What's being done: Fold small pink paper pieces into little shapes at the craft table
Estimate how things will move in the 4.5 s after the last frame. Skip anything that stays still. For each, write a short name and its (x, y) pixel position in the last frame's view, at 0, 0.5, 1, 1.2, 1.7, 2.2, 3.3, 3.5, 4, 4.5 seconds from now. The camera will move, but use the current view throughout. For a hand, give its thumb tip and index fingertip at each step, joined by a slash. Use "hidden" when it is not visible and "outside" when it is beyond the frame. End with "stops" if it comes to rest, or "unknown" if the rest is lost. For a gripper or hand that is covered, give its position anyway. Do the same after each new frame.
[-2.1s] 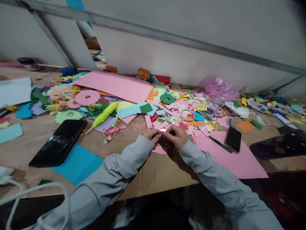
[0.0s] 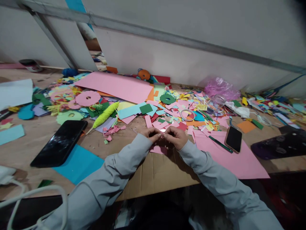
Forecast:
right hand: (163, 134)/(166, 137) (163, 135)/(162, 134) (165, 131)/(166, 133) (165, 131)/(167, 133) (165, 132)/(166, 134) (164, 134)/(165, 136) (166, 132)/(166, 132) (165, 133)/(165, 133) (169, 132)/(166, 129) (171, 132)/(170, 130)

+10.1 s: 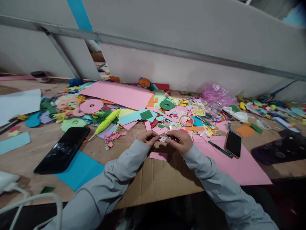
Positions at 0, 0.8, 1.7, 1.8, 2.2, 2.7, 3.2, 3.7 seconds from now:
left hand: (160, 137)/(159, 138) (160, 137)/(159, 138) (160, 138)/(159, 139) (160, 138)/(159, 139) (161, 138)/(160, 139) (162, 140)/(161, 141) (164, 140)/(161, 144) (164, 139)/(161, 141)

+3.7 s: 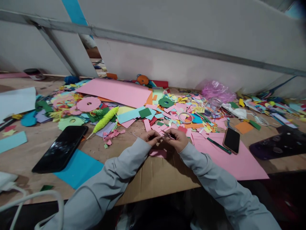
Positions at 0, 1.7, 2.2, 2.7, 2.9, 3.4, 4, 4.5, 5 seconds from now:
small red-handled snips: (168, 135) (173, 126) (167, 129) (168, 131) (171, 133) stops
small light blue paper square: (151, 114) (151, 114) (151, 114) (151, 114) (151, 114) (151, 114) (153, 112) (142, 137) (134, 153)
left hand: (163, 137)/(160, 139) (134, 122)/(131, 128) (119, 130)/(113, 131) (120, 127)/(118, 128) (132, 135)/(132, 135) (142, 169)/(149, 162) (143, 174)/(150, 164) (128, 151)/(130, 134) (128, 150)/(128, 150)
right hand: (163, 138)/(165, 137) (170, 129)/(171, 130) (169, 134)/(167, 125) (174, 128)/(172, 125) (181, 125)/(179, 122) (177, 114)/(175, 111) (156, 113)/(156, 112) (145, 134)/(150, 134) (166, 128)/(164, 126)

